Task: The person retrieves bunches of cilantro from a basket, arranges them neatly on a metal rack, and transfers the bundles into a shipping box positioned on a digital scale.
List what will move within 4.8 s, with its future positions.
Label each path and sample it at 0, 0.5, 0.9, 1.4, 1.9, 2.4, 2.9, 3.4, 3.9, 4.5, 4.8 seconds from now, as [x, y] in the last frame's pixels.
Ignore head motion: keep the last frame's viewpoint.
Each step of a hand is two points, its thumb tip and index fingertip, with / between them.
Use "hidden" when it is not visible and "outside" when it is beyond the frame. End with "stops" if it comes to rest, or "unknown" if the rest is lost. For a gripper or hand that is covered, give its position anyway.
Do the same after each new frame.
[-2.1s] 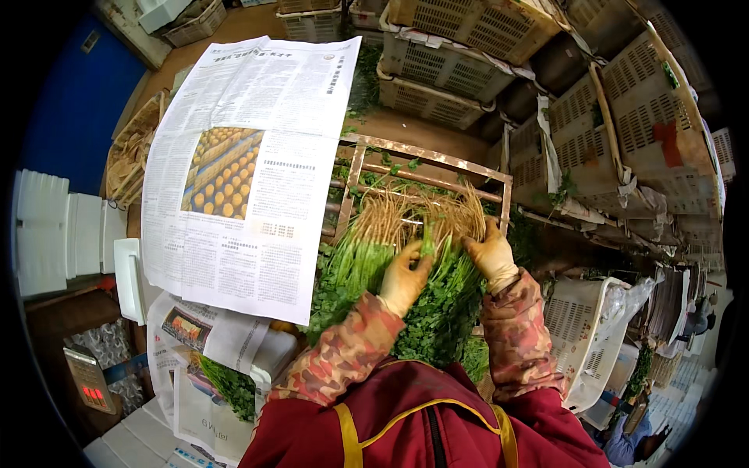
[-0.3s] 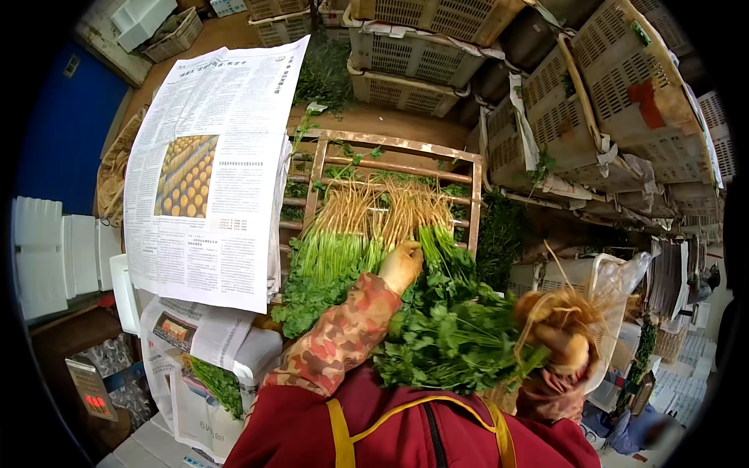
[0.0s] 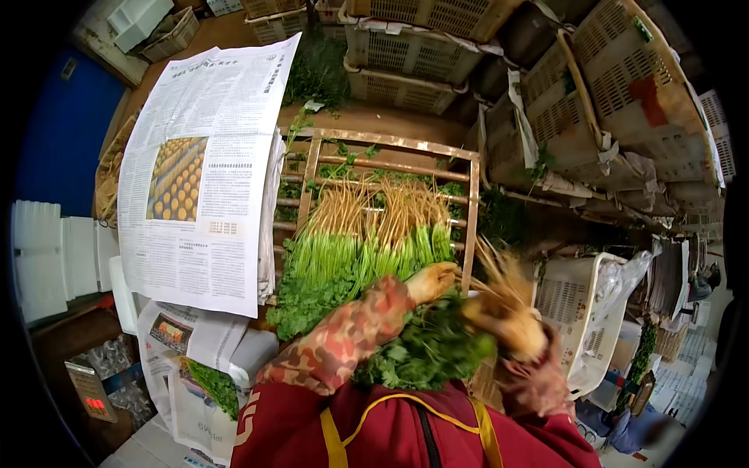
bunch of cilantro with roots: [451, 333] [556, 238] [478, 231] [234, 392] [233, 376] [214, 391] stops
few cilantro stalks: hidden hidden hidden hidden hidden hidden [441, 252] [446, 258] [541, 253] [456, 259] [521, 237]
left hand: [454, 275]/[459, 264] [435, 280]/[441, 266] [488, 302]/[460, 227] [260, 411]/[245, 373] [215, 385]/[210, 385] [261, 351]/[250, 334] [432, 253]/[438, 239] [421, 254]/[425, 243] [430, 275]/[443, 257] [431, 273]/[443, 254] [438, 274]/[445, 255]
right hand: [479, 314]/[476, 296] [596, 219]/[596, 210] [529, 219]/[526, 197] [396, 169]/[373, 126] [478, 221]/[474, 211] [444, 241]/[450, 241] [443, 249]/[444, 244] [450, 258]/[452, 252] [560, 244]/[555, 239] [457, 251]/[462, 241] [533, 222]/[539, 217]

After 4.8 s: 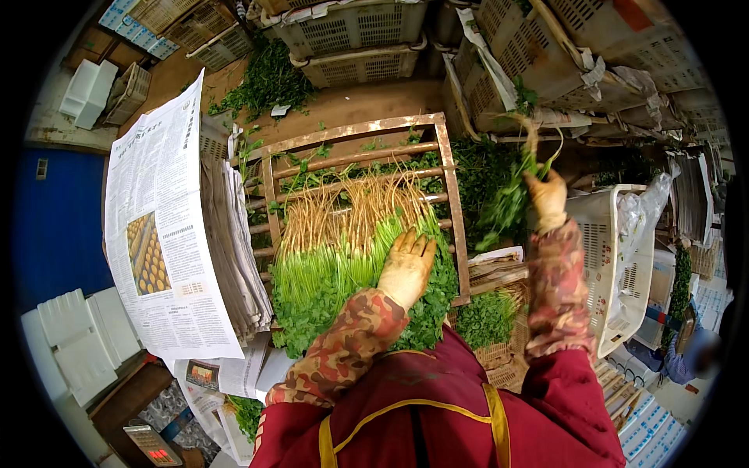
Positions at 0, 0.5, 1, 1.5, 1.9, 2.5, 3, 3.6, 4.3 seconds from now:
few cilantro stalks: [515, 193] [435, 240] hidden hidden hidden hidden hidden hidden hidden
bunch of cilantro with roots: hidden hidden [416, 245] [416, 245] [420, 251] [419, 262] [448, 274] [458, 283] [467, 291]
left hand: [428, 261]/[431, 237] [418, 265]/[421, 247] [416, 273]/[413, 260] [426, 287]/[429, 282] [422, 292]/[423, 280] [372, 271]/[342, 248] [433, 279]/[424, 252] [437, 288]/[439, 263] [437, 267]/[442, 249]
right hand: [524, 174]/[531, 166] [429, 210]/[435, 210] [413, 215]/[426, 211] [417, 204]/[413, 207] [401, 225]/[403, 209] [399, 225]/[410, 213] [415, 230]/[415, 216] [438, 242]/[435, 225] [464, 245]/[463, 232]

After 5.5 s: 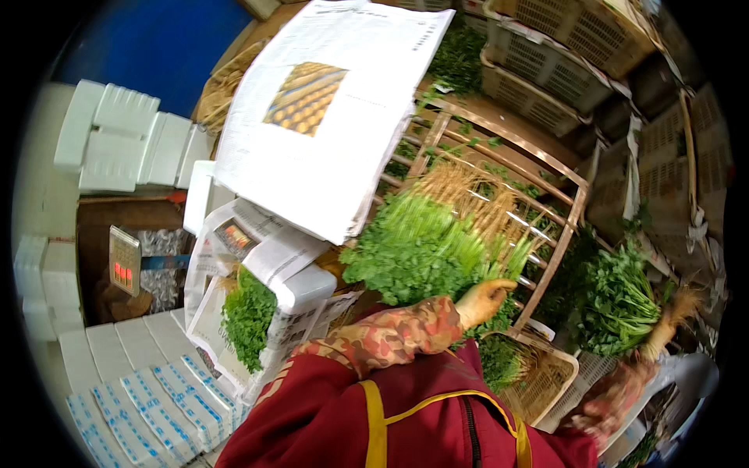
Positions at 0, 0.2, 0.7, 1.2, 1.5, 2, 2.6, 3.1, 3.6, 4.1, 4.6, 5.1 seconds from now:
bunch of cilantro with roots: [626, 302] [611, 303] [307, 308] [191, 326] [203, 342] [236, 321] [242, 311] stops
cilantro sprig with root: hidden hidden hidden hidden hidden hidden hidden hidden hidden [358, 315] [415, 317] [510, 313]
left hand: [505, 294]/[514, 285] [515, 304]/[520, 269] [354, 348]/[338, 268] [199, 320]/[204, 304] [208, 337]/[219, 322] [241, 320]/[232, 311] [219, 329]/[213, 314] [365, 298]/[360, 289] [396, 275]/[396, 277] [350, 316]/[355, 311] [386, 282]/[395, 263] [463, 271]/[472, 254]
right hand: [655, 303]/[662, 290] [659, 286]/[670, 273] [334, 267]/[340, 231] [195, 332]/[187, 295] [213, 352]/[202, 317] [260, 346]/[253, 336] [392, 306]/[393, 290] [489, 278]/[507, 266] [494, 299]/[510, 280] [427, 298]/[434, 270] [430, 289]/[411, 290] [510, 292]/[522, 283]

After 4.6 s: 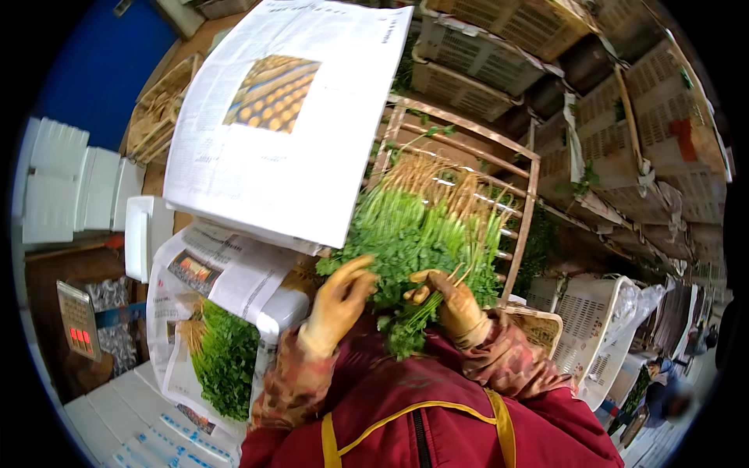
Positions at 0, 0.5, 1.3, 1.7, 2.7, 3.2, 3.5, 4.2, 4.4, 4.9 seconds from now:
cilantro sprig with root: [421, 312] [509, 286] [493, 273] [493, 275] [514, 289] [504, 285] [511, 288] [494, 243] [495, 239] [500, 238]
left hand: [381, 284]/[384, 263] [443, 260]/[448, 242] [477, 272]/[478, 269] [476, 270]/[477, 273] [476, 268]/[479, 267] [478, 268]/[478, 272] [459, 246]/[461, 258] [469, 260]/[479, 242] [467, 266]/[476, 251] [445, 258]/[454, 240]
right hand: [430, 280]/[408, 287] [496, 267]/[501, 259] [492, 254]/[488, 250] [485, 252]/[478, 250] [507, 266]/[503, 264] [497, 263]/[491, 264] [526, 278]/[519, 271] [491, 226]/[494, 228] [498, 222]/[499, 227] [497, 222]/[498, 220]

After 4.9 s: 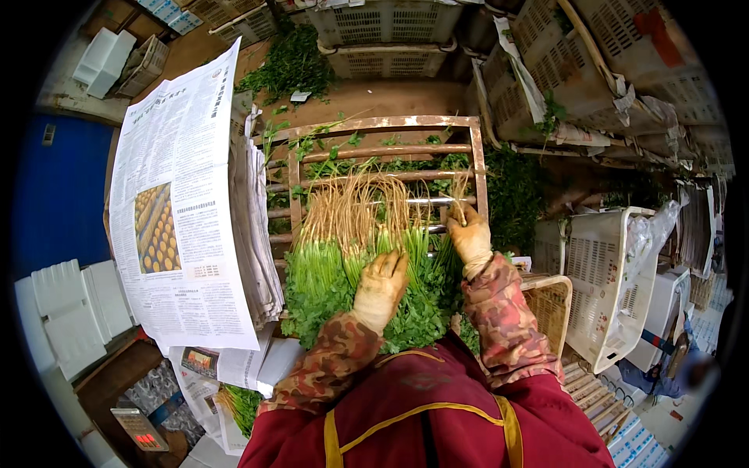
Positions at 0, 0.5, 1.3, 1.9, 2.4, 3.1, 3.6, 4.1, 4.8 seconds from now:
bunch of cilantro with roots: hidden hidden [433, 262] [433, 262] [429, 259] [433, 260] [423, 263] [417, 280] [421, 291]
left hand: [401, 279]/[403, 258] [402, 274]/[393, 272] [399, 268]/[410, 243] [396, 261]/[410, 238] [375, 282]/[383, 271] [390, 261]/[382, 252] [403, 260]/[394, 241] [401, 271]/[396, 250] [395, 254]/[397, 242]
right hand: [448, 219]/[451, 212] [433, 220]/[443, 212] [435, 248]/[436, 251] [579, 230]/[568, 201] [405, 265]/[418, 238] [440, 219]/[471, 196] [404, 222]/[410, 204] [403, 256]/[398, 232] [406, 273]/[408, 251]

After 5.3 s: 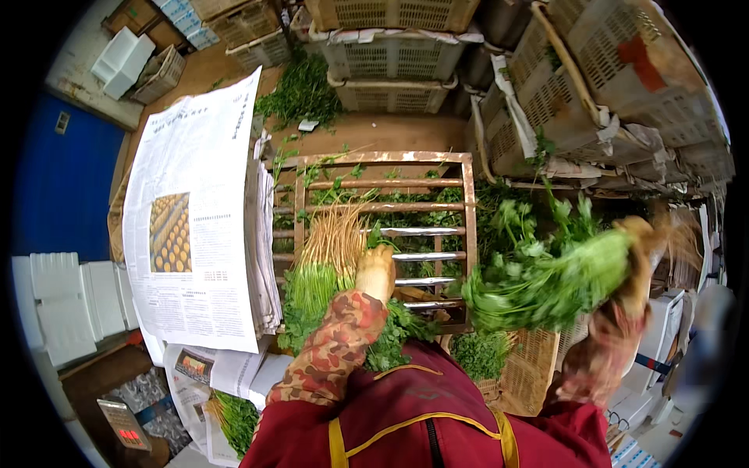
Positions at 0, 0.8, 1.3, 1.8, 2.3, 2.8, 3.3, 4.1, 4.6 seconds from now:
bunch of cilantro with roots: [568, 271] [489, 277] [497, 275] [530, 235] [242, 422] [246, 466] [264, 436] [249, 443] [245, 449]
left hand: [389, 264]/[392, 250] [486, 295]/[470, 236] [480, 293]/[465, 244] [467, 332]/[406, 252] [258, 438]/[234, 400] outside/[234, 466] [252, 431]/[251, 428] [235, 442]/[224, 440] [251, 409]/[239, 398]
right hand: [611, 244]/[616, 231] [507, 239]/[503, 232] [502, 248]/[508, 221] [552, 206]/[548, 184] [189, 403]/[186, 378] [267, 446]/[255, 444] [275, 444]/[266, 441] [222, 380]/[221, 376] [188, 390]/[190, 389]

